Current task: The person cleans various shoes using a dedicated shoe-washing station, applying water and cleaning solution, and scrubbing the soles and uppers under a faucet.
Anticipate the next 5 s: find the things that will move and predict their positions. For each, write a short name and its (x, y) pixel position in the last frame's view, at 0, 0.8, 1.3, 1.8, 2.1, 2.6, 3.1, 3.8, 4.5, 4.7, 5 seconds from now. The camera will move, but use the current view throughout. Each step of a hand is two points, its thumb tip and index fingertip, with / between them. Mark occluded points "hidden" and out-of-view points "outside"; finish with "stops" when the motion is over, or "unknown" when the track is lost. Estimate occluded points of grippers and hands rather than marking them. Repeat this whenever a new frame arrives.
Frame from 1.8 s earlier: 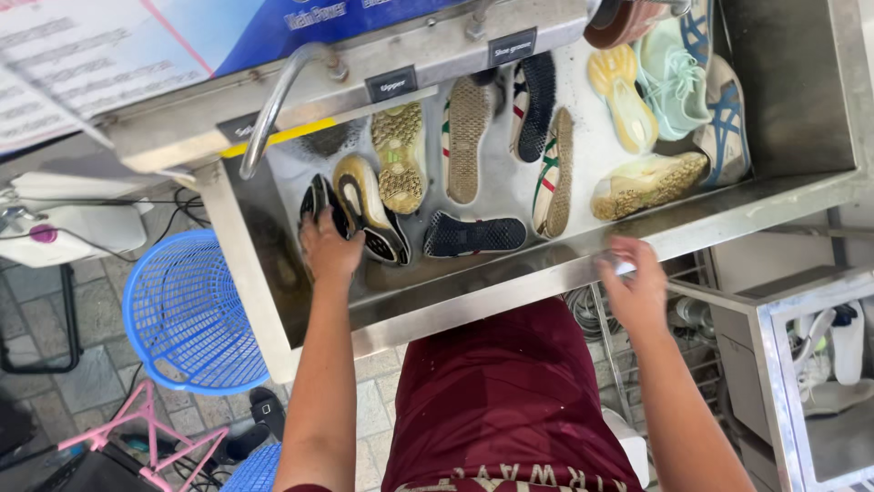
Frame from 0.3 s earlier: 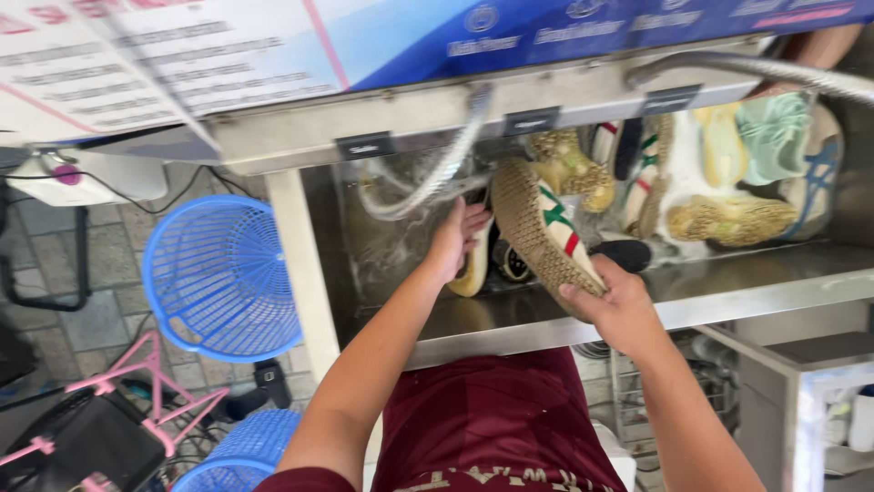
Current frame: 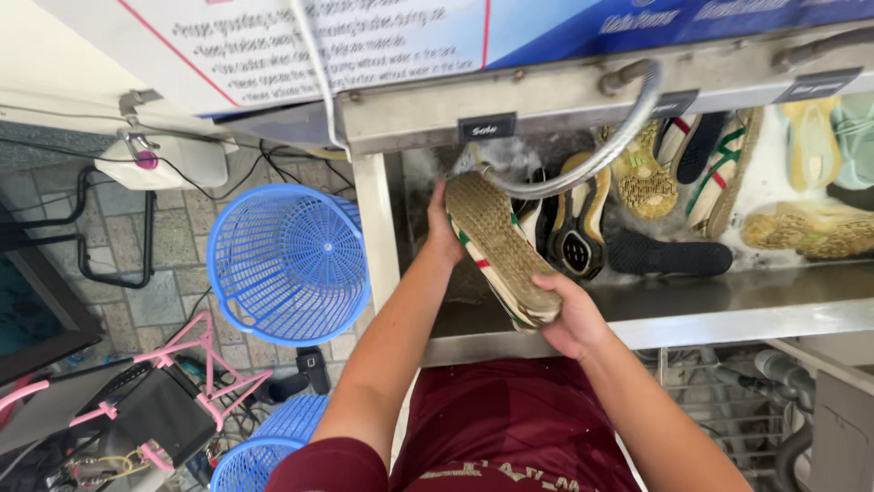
cream sneaker with green and red stripes: (500, 250) (478, 210) (477, 222) (474, 229) (472, 217) (482, 221) (484, 230) (497, 250) (454, 241) (436, 221) (435, 212)
left hand: (439, 178)/(481, 175) (396, 120)/(437, 101) (400, 118)/(440, 99) (421, 124)/(463, 107) (417, 114)/(458, 97) (426, 119)/(466, 105) (441, 124)/(480, 112) (479, 168)/(514, 167) unknown
right hand: (537, 276)/(515, 262) (494, 198)/(473, 196) (486, 237)/(470, 206) (488, 253)/(475, 217) (481, 227)/(471, 195) (496, 244)/(482, 213) (503, 281)/(499, 230) (541, 336)/(523, 276) (493, 268)/(478, 238) (469, 231)/(458, 203) (469, 227)/(459, 193)

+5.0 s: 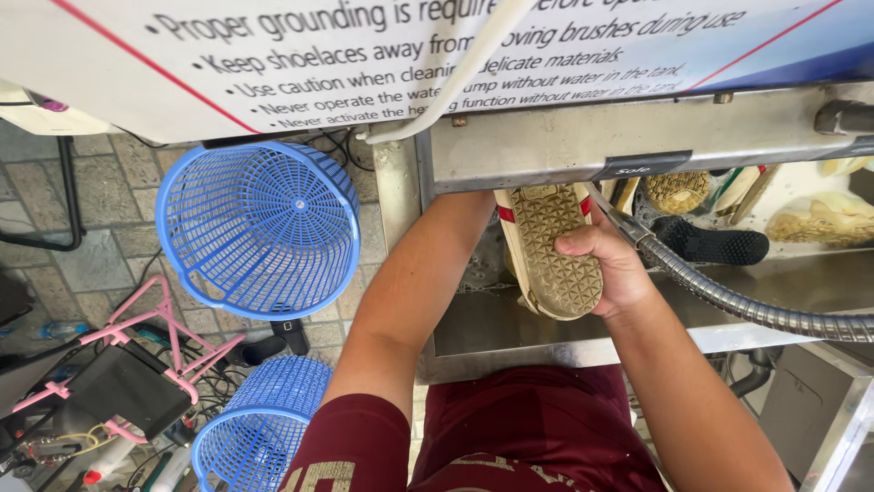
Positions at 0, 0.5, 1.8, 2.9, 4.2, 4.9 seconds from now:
cream sneaker with green and red stripes: (549, 242) (551, 257) (552, 233) (518, 204) (573, 214) (580, 252)
right hand: (566, 245)/(534, 188) (566, 285)/(540, 219) (558, 292)/(545, 219) (525, 196)/(528, 152) (565, 244)/(562, 185) (668, 354)/(624, 279)

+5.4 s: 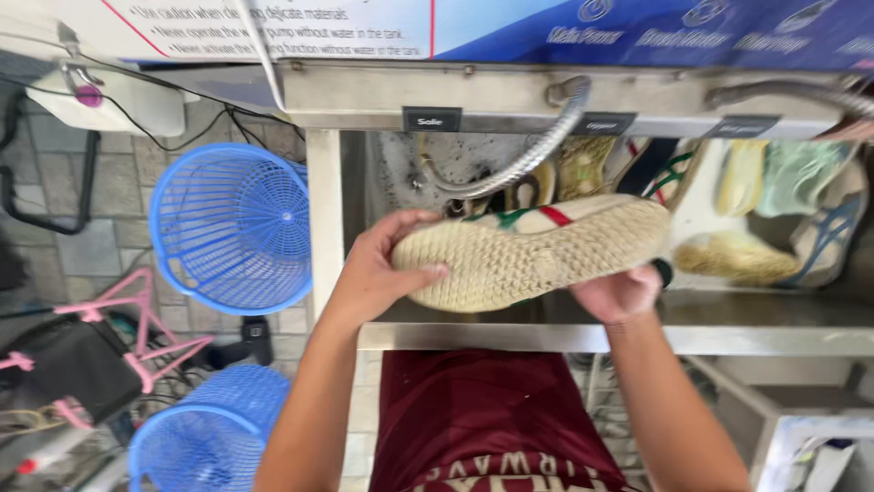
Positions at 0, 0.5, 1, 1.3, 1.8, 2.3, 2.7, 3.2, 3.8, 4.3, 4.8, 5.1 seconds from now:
cream sneaker with green and red stripes: (535, 251) (508, 246) (450, 205) (430, 213) (441, 229) (430, 217) (429, 186) (428, 189) (430, 207) (421, 196) (421, 196) (423, 187)
left hand: (446, 272)/(437, 219) (513, 288)/(497, 272) (450, 209)/(447, 199) (421, 215)/(419, 206) (448, 296)/(412, 229) (455, 282)/(387, 220) (439, 186)/(398, 174) (419, 175)/(416, 169) (424, 229)/(421, 214) (415, 196)/(413, 182) (409, 224)/(406, 206) (410, 187)/(405, 175)
right hand: (636, 269)/(601, 207) (542, 179)/(496, 184) (476, 124)/(449, 127) (476, 138)/(451, 136) (450, 223)/(456, 201) (471, 156)/(446, 154) (452, 110)/(425, 107) (442, 94)/(413, 92) (436, 153)/(408, 158) (433, 118)/(401, 120) (440, 145)/(408, 146) (434, 96)/(399, 96)

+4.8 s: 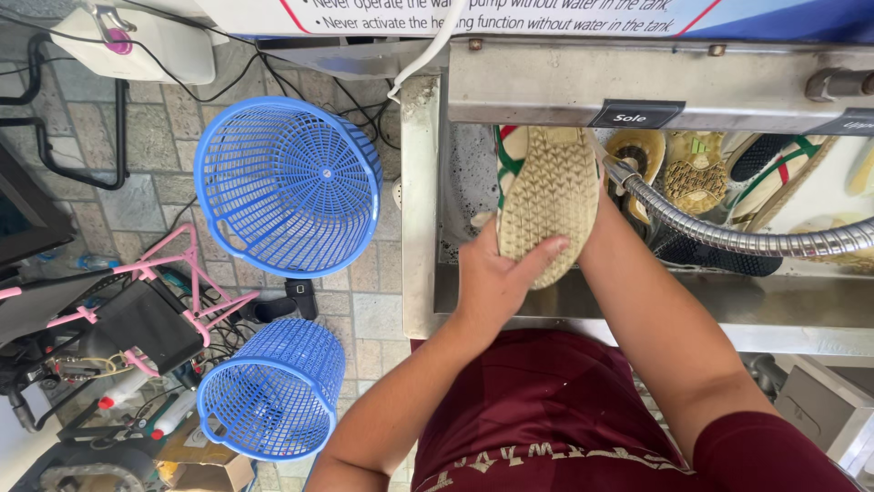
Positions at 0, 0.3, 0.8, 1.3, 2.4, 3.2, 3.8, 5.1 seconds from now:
cream sneaker with green and red stripes: (546, 194) (550, 185) (548, 216) (537, 235) (537, 183) (538, 184) (541, 195) (582, 252)
left hand: (559, 238)/(548, 213) (560, 194)/(545, 175) (563, 288)/(548, 261) (523, 313)/(507, 281) (532, 152)/(529, 142) (528, 160)/(523, 147) (534, 210)/(530, 191) (515, 152)/(541, 152)
right hand: (554, 128)/(516, 129) (556, 70)/(515, 70) (577, 152)/(539, 144) (602, 172)/(559, 160) (595, 68)/(550, 62) (593, 69)/(553, 60) (592, 96)/(555, 85) (584, 264)/(564, 214)

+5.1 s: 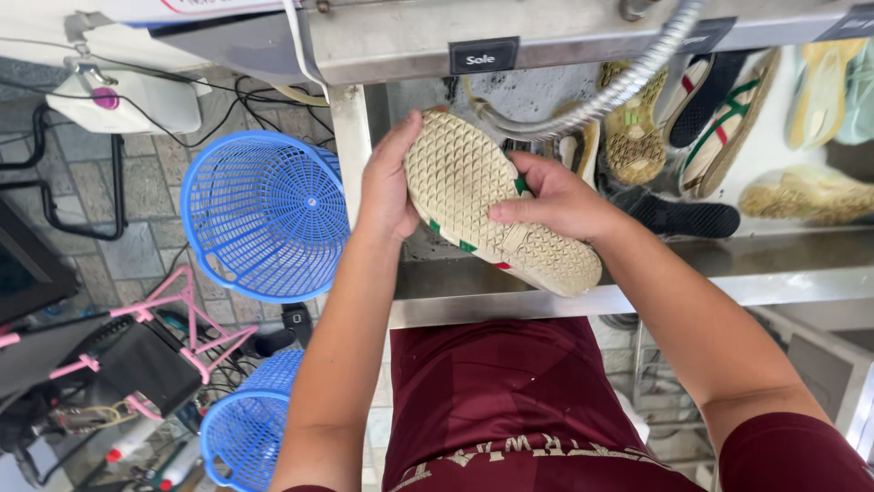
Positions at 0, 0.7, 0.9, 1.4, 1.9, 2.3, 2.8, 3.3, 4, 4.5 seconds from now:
cream sneaker with green and red stripes: (494, 205) (460, 203) (468, 196) (464, 193) (471, 200) (465, 200) (475, 189) (479, 204) (482, 197) (507, 235)
left hand: (410, 114)/(442, 116) (405, 51)/(445, 52) (400, 43)/(442, 44) (401, 39)/(446, 38) (404, 39)/(450, 37) (406, 49)/(453, 45) (393, 36)/(442, 29) (406, 58)/(455, 52) (406, 53)/(456, 50) (440, 139)/(483, 131)
right hand: (493, 214)/(476, 174) (449, 134)/(447, 110) (467, 108)/(467, 94) (440, 115)/(456, 50) (455, 147)/(457, 113) (447, 167)/(451, 119) (492, 112)/(494, 88) (468, 169)/(464, 119) (470, 163)/(474, 111) (542, 300)/(514, 219)

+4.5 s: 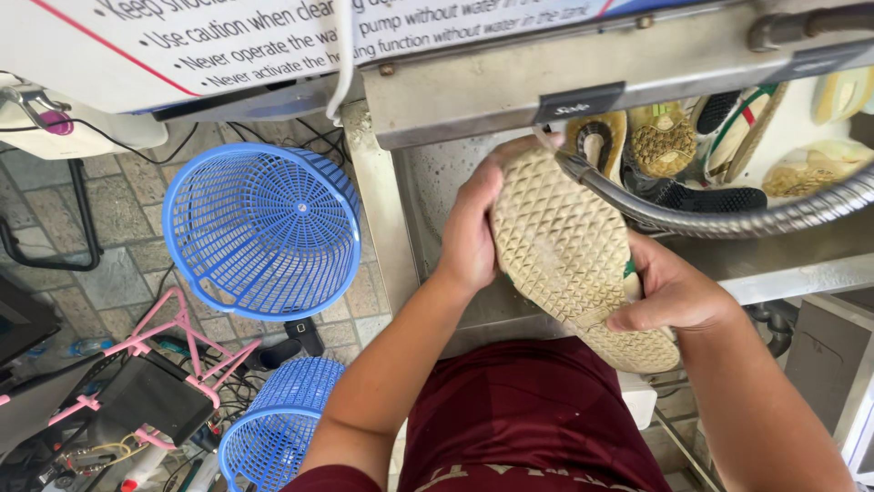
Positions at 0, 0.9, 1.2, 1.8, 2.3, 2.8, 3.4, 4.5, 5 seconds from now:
cream sneaker with green and red stripes: (576, 260) (547, 186) (515, 151) (465, 153) (472, 166) (473, 169) (535, 211) (470, 249) (450, 320)
left hand: (504, 169)/(542, 149) (475, 201)/(493, 193) (480, 143)/(493, 131) (447, 117)/(443, 97) (465, 132)/(457, 111) (474, 137)/(466, 118) (457, 282)/(465, 232) (482, 302)/(417, 269) (442, 375)/(379, 345)
right hand: (616, 322)/(570, 232) (604, 144)/(620, 114) (588, 106)/(523, 97) (528, 66)/(489, 61) (543, 76)/(499, 69) (534, 80)/(493, 76) (599, 177)/(549, 168) unknown

